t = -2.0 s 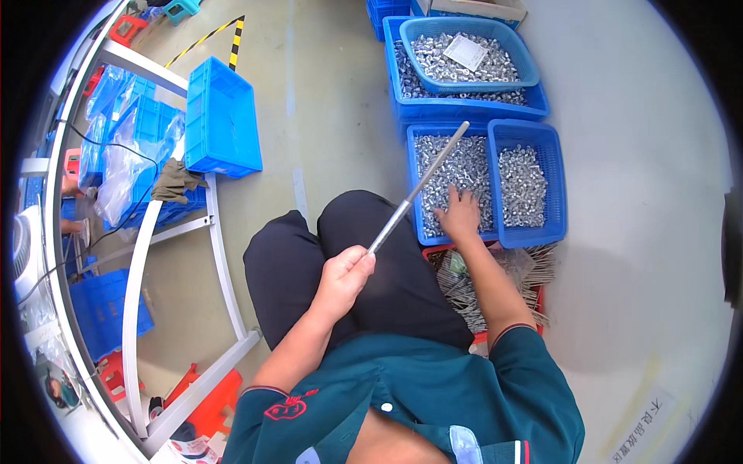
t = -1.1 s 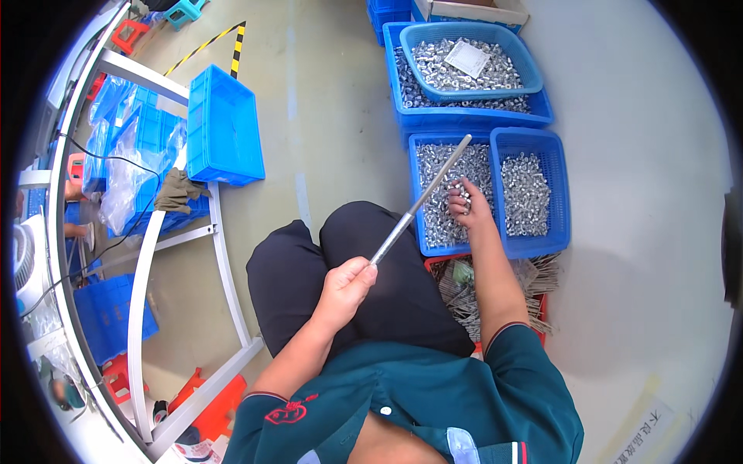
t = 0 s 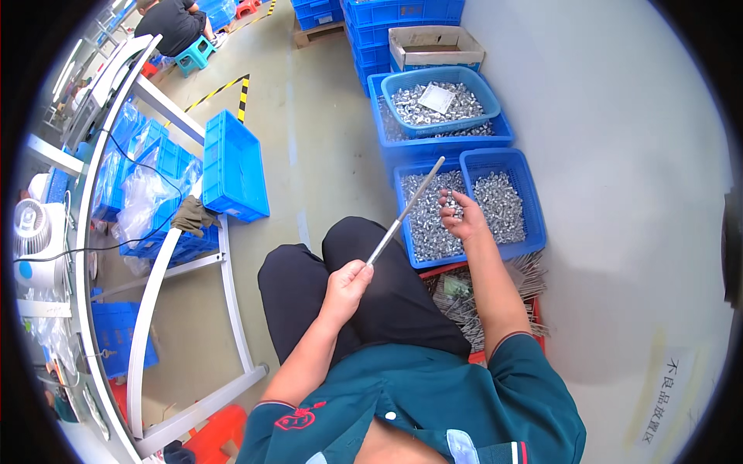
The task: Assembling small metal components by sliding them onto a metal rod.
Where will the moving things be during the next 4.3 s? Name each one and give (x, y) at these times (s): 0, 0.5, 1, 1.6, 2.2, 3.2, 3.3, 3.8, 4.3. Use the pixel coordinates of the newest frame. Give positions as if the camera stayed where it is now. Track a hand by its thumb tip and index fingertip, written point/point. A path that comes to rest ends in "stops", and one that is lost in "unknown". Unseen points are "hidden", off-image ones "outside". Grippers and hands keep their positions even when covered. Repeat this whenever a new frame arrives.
long metal rod: (404, 213) (408, 223) (411, 225) (411, 220) (416, 223) stops
handful of small metal sleeves: (454, 209) (460, 203) (467, 193) (459, 207) (473, 195) (481, 189) stops
right hand: (455, 191)/(444, 192) (462, 186)/(449, 186) (465, 172)/(454, 170) (447, 197)/(436, 195) (470, 170)/(463, 177) (463, 172)/(465, 176) (460, 173)/(463, 177) (470, 171)/(460, 172) (463, 176)/(459, 180)

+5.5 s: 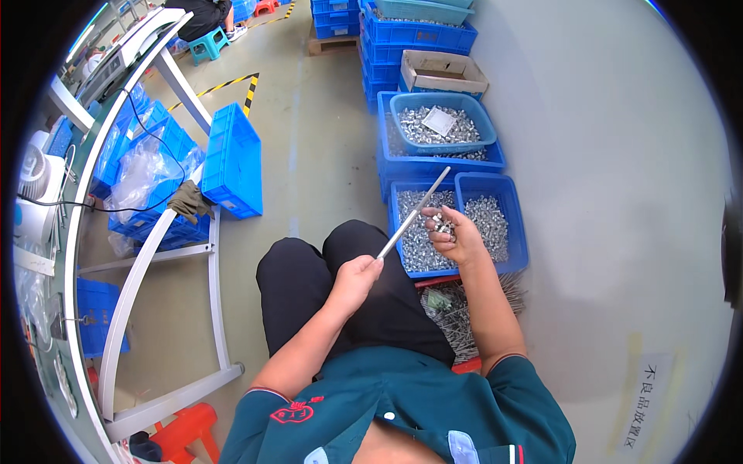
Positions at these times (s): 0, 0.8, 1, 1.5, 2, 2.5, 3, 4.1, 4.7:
long metal rod: (411, 217) (409, 235) (412, 233) (409, 231) (405, 226) (413, 231) (412, 235) (407, 226) (410, 229)
handful of small metal sleeves: (445, 226) (463, 206) (462, 207) (453, 213) (452, 221) (468, 209) (469, 210) (453, 221) (458, 221)
left hand: (380, 262)/(377, 278) (371, 275)/(366, 287) stops
right hand: (443, 207)/(426, 210) (465, 182)/(451, 187) (463, 182)/(448, 189) (449, 190)/(437, 193) (451, 203)/(438, 205) (468, 185)/(456, 186) (462, 190)/(454, 192) (449, 203)/(438, 205) (455, 200)/(448, 201)

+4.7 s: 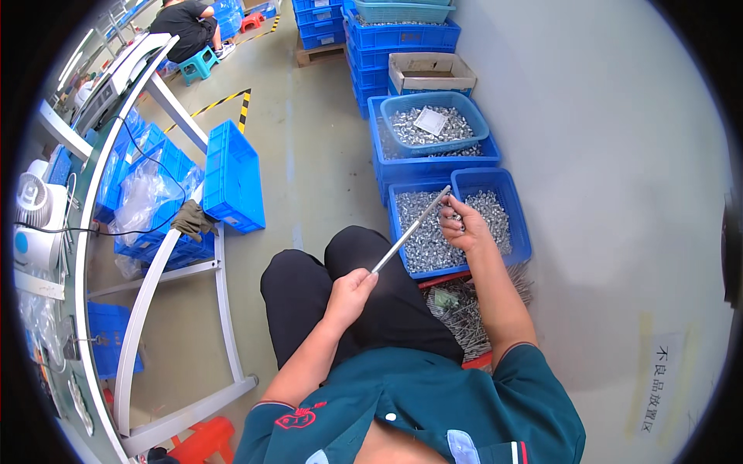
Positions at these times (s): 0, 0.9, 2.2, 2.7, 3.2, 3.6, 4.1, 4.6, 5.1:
handful of small metal sleeves: (456, 218) (461, 204) (441, 223) (468, 208) (450, 212) (451, 226) (460, 214) (454, 213) (453, 223)
right hand: (451, 198)/(444, 199) (460, 185)/(450, 184) (431, 205)/(419, 208) (461, 183)/(454, 189) (437, 193)/(432, 199) (445, 209)/(435, 213) (457, 194)/(448, 194) (443, 194)/(432, 196) (448, 210)/(437, 208)

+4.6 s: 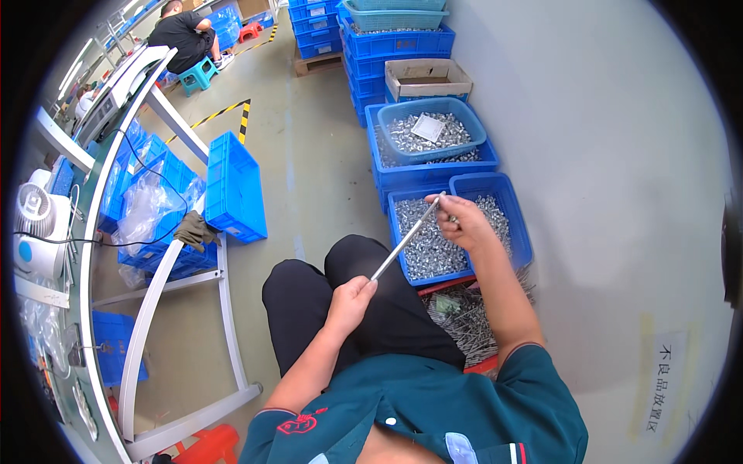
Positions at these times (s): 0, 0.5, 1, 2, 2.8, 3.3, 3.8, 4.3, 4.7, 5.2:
handful of small metal sleeves: (453, 219) (452, 229) (463, 212) (454, 225) (466, 210) (443, 232) (460, 223) (464, 216) stops
right hand: (441, 201)/(430, 204) (447, 217)/(436, 215) (460, 189)/(452, 193) (449, 202)/(442, 209) (453, 193)/(448, 197) (431, 214)/(422, 220) (456, 201)/(449, 208) (456, 190)/(450, 198) stops

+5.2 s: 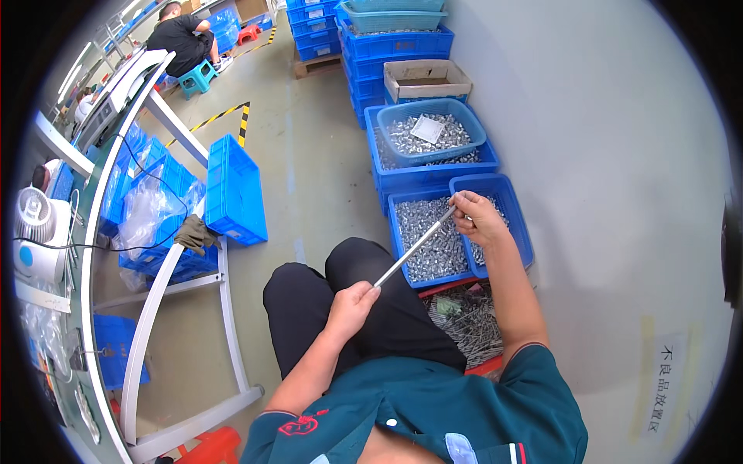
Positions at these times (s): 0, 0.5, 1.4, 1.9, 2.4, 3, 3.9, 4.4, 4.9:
handful of small metal sleeves: (468, 217) (449, 229) (460, 217) (449, 231) (462, 219) (460, 219) (465, 218) (455, 228) (462, 222)
right hand: (457, 197)/(453, 202) (436, 216)/(436, 219) (455, 194)/(452, 201) (445, 214)/(436, 216) (459, 199)/(449, 201) (456, 196)/(451, 199) (451, 200)/(453, 205) (456, 212)/(448, 216) (458, 206)/(449, 209)

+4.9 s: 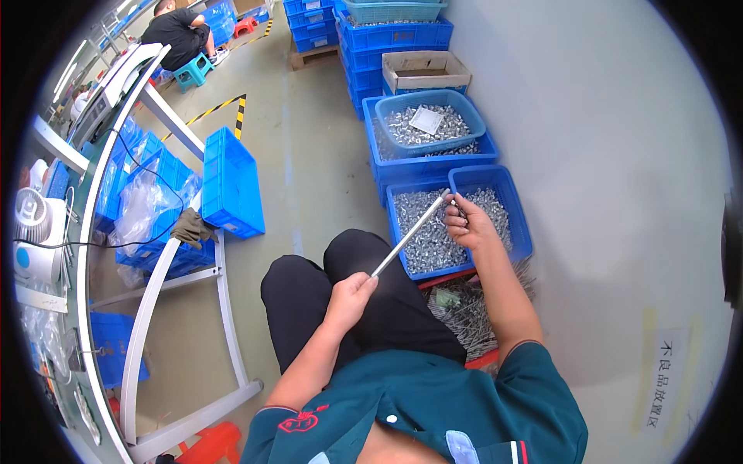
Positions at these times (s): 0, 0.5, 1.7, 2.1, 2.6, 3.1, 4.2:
long metal rod: (409, 235) (410, 236) (409, 236) (409, 236) (411, 236) (440, 213) (440, 252)
handful of small metal sleeves: (460, 212) (456, 206) (464, 205) (463, 204) (457, 212) (438, 279) (481, 234)
left hand: (373, 280)/(369, 291) (374, 280)/(369, 291) (372, 280)/(369, 292) (373, 282)/(371, 293) (375, 281)/(369, 298) (416, 248)/(417, 264) (404, 292)/(402, 306)
right hand: (456, 197)/(447, 199) (455, 186)/(448, 186) (453, 187)/(452, 191) (449, 185)/(450, 190) (448, 191)/(441, 192) (430, 255)/(421, 260) (484, 215)/(477, 221)

